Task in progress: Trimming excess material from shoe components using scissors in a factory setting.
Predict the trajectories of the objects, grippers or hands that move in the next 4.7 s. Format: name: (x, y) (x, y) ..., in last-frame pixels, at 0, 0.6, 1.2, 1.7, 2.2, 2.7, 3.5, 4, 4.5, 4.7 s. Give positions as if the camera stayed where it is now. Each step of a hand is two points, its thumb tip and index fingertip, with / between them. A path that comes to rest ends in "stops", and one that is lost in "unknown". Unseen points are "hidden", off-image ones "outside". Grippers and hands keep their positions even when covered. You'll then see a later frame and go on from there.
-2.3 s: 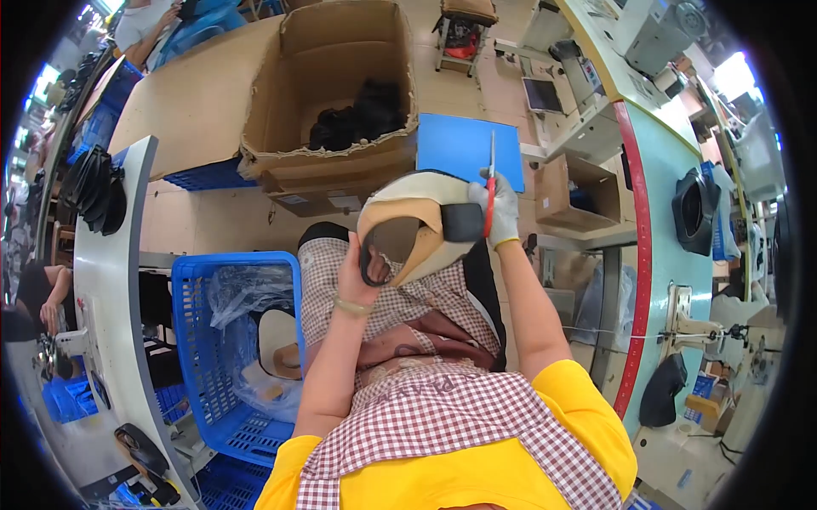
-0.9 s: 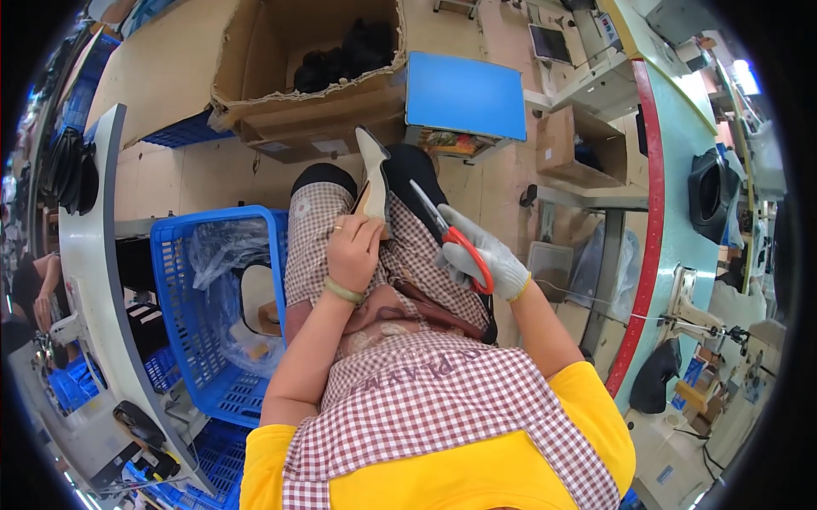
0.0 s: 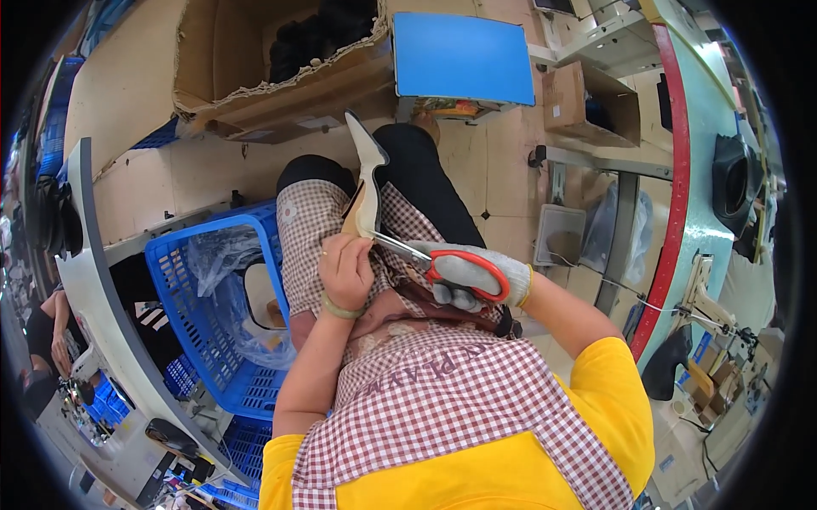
red-handled scissors: (437, 264) (428, 271) (438, 276) (452, 286) (445, 285) (441, 275) (441, 288) (437, 277) (440, 255) (444, 254)
black shoe upper with cream and tan lining: (365, 185) (369, 185) (382, 186) (391, 189) (396, 194) (392, 196) (394, 200) (395, 198) (393, 196) (391, 191)
left hand: (363, 242)/(363, 241) (373, 244)/(371, 241) (387, 245)/(389, 243) (417, 257)/(420, 255) (427, 266)/(429, 266) (423, 276)/(421, 281) (405, 270)/(408, 267) (414, 276)/(412, 277) (416, 303)/(414, 299) (392, 307)/(391, 304)
right hand: (445, 259)/(417, 249) (437, 267)/(416, 259) (451, 263)/(428, 264) (464, 272)/(446, 281) (458, 274)/(431, 272) (452, 267)/(430, 261) (453, 271)/(432, 278) (445, 269)/(429, 279) (448, 252)/(434, 251) (450, 251)/(437, 242)

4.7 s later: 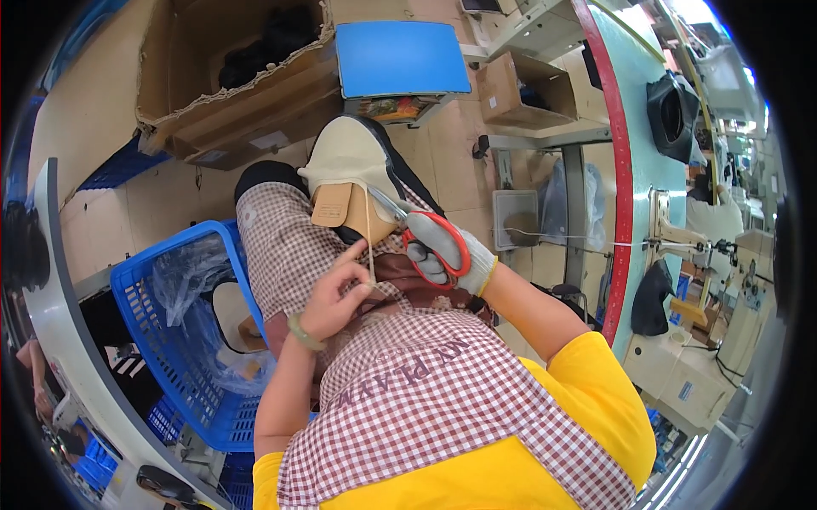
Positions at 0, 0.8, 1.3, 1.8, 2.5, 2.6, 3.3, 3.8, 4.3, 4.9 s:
red-handled scissors: (411, 227) (412, 230) (414, 214) (415, 199) (396, 186) (387, 183) (398, 194) (446, 201) (401, 186) (404, 187)
black shoe upper with cream and tan lining: (351, 176) (353, 182) (357, 181) (356, 182) (351, 180) (350, 180) (359, 186) (386, 190) (366, 193) (373, 193)
left hand: (368, 291)/(366, 288) (367, 209)/(363, 211) (371, 211)/(370, 215) (379, 217)/(375, 220) (387, 248)/(383, 243) (387, 251)/(386, 246) (342, 202)/(325, 203) (374, 193)/(367, 170) (333, 186)/(333, 189) (341, 190)/(347, 191)
right hand: (416, 220)/(401, 220) (419, 233)/(405, 219) (410, 218)/(401, 201) (415, 186)/(415, 201) (391, 170)/(399, 191) (379, 167)/(396, 192) (399, 179)/(388, 193) (475, 200)/(422, 185) (403, 181)/(409, 206) (404, 178)/(406, 198)

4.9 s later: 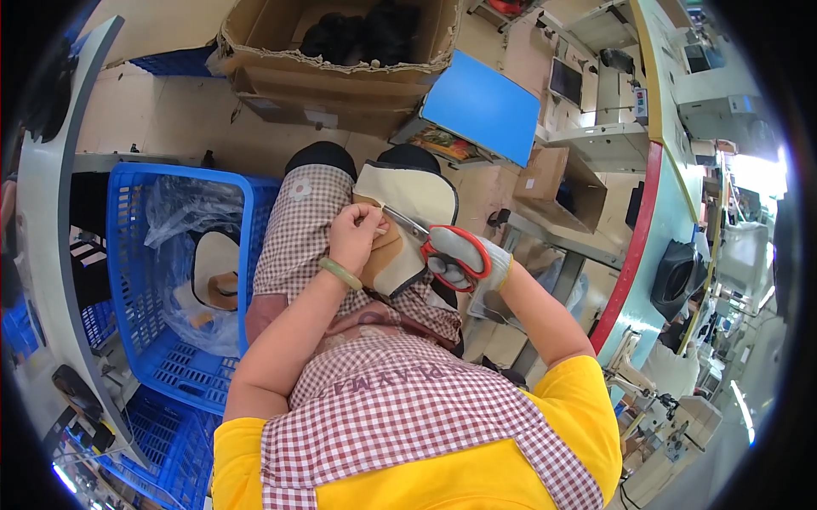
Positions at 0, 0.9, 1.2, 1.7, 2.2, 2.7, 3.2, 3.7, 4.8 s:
red-handled scissors: (434, 238) (434, 218) (428, 209) (456, 240) (429, 232) (422, 237) (420, 228) (375, 224) (393, 287)
black shoe upper with cream and tan lining: (402, 227) (401, 226) (400, 228) (421, 238) (414, 238) (417, 235) (412, 219) (348, 160) (368, 224)
left hand: (376, 210)/(380, 213) (387, 218)/(387, 222) (389, 224)/(387, 229) (413, 256)/(410, 253) (402, 255)/(398, 254) (377, 200)/(367, 201) (360, 180)/(357, 191) (310, 190)/(310, 206) (328, 272)/(326, 288)
right hand: (439, 231)/(430, 248) (438, 207)/(434, 224) (430, 195)/(434, 218) (467, 226)/(452, 241) (430, 220)/(429, 246) (419, 236)/(412, 221) (425, 225)/(408, 210) (386, 216)/(357, 214) (407, 294)/(380, 294)

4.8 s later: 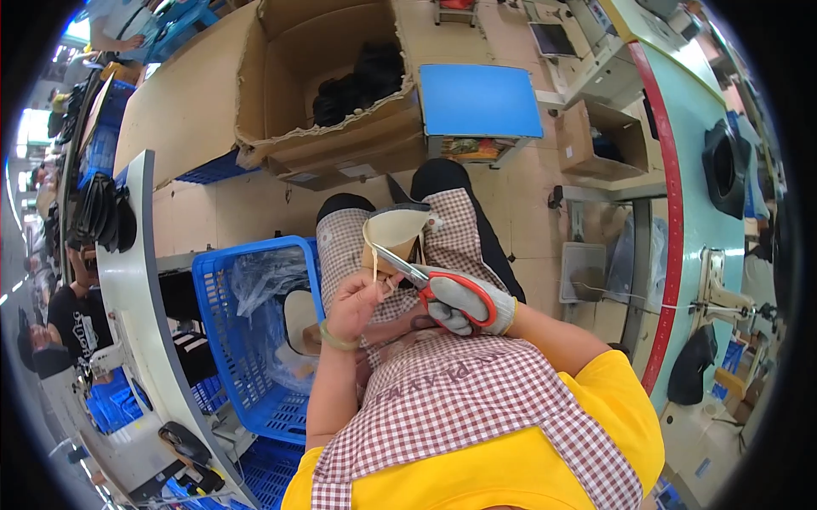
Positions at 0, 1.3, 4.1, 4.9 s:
red-handled scissors: (428, 282) (457, 294) (550, 158) (559, 259)
black shoe upper with cream and tan lining: (393, 237) (434, 244) (482, 191) (717, 202)
left hand: (372, 285)/(375, 300) (421, 311)/(425, 324) (413, 239)/(421, 208) (666, 197)/(695, 194)
right hand: (438, 282)/(422, 293) (476, 285)/(450, 308) (526, 161)/(537, 132) (551, 255)/(547, 246)

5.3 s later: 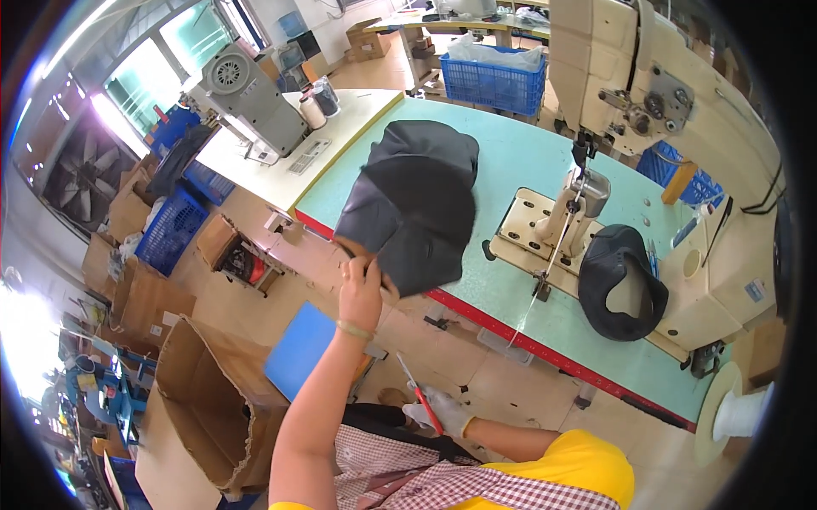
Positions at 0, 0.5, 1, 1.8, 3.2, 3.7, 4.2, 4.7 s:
red-handled scissors: (424, 400) (420, 409) (414, 415) (358, 462) (279, 464) (314, 403) (305, 395) (364, 473)
black shoe upper with cream and tan lining: (406, 227) (406, 185) stops
black shoe upper with cream and tan lining: hidden hidden hidden outside (311, 484) (339, 458) (329, 456) (310, 462)
left hand: (373, 278)/(375, 260) (390, 248)/(382, 231) (283, 462)/(286, 461) outside (300, 488)/(305, 474) (346, 490)/(340, 483) (348, 486)/(350, 481) (334, 484)/(324, 477)
right hand: (407, 410)/(410, 389) (404, 421)/(411, 414) (405, 427)/(396, 411) (355, 473)/(347, 456) (276, 475)/(261, 454) (308, 416)/(306, 393) (288, 398)/(293, 387) (360, 480)/(362, 461)

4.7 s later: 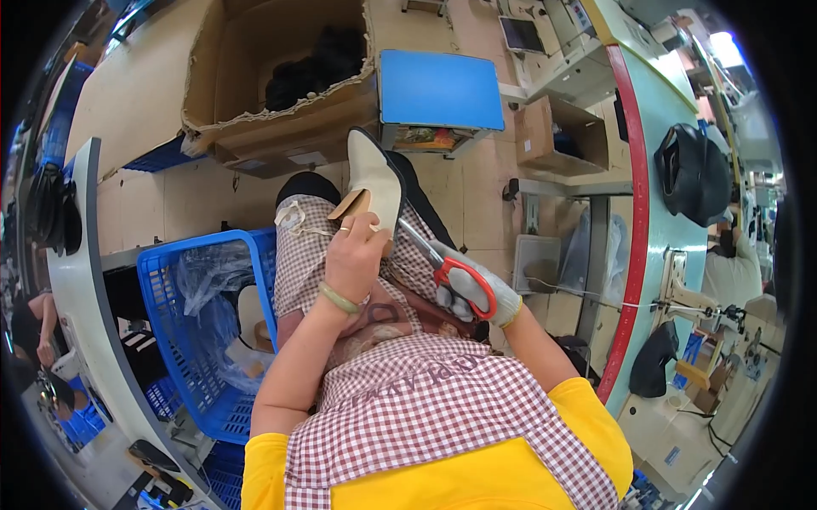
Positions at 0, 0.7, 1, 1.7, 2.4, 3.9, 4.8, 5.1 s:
red-handled scissors: (444, 265) (426, 271) (422, 277) (412, 276) (428, 278) (418, 266) (441, 286) (438, 286)
black shoe upper with cream and tan lining: (371, 189) (370, 195) (371, 196) (374, 194) (386, 195) (391, 203) (402, 208) (403, 209)
left hand: (380, 240)/(382, 224) (366, 254)/(366, 248) (367, 254)/(369, 248) (357, 246)/(360, 244) (403, 255)/(408, 253) (367, 218)/(367, 218) (414, 226)/(410, 235) (409, 223)/(407, 233)
right hand: (453, 275)/(439, 247) (443, 269)/(413, 261) (436, 269)/(410, 265) (427, 258)/(400, 264) (450, 263)/(418, 270) (419, 264)/(404, 260) (458, 269)/(433, 286) (452, 271)/(428, 292)

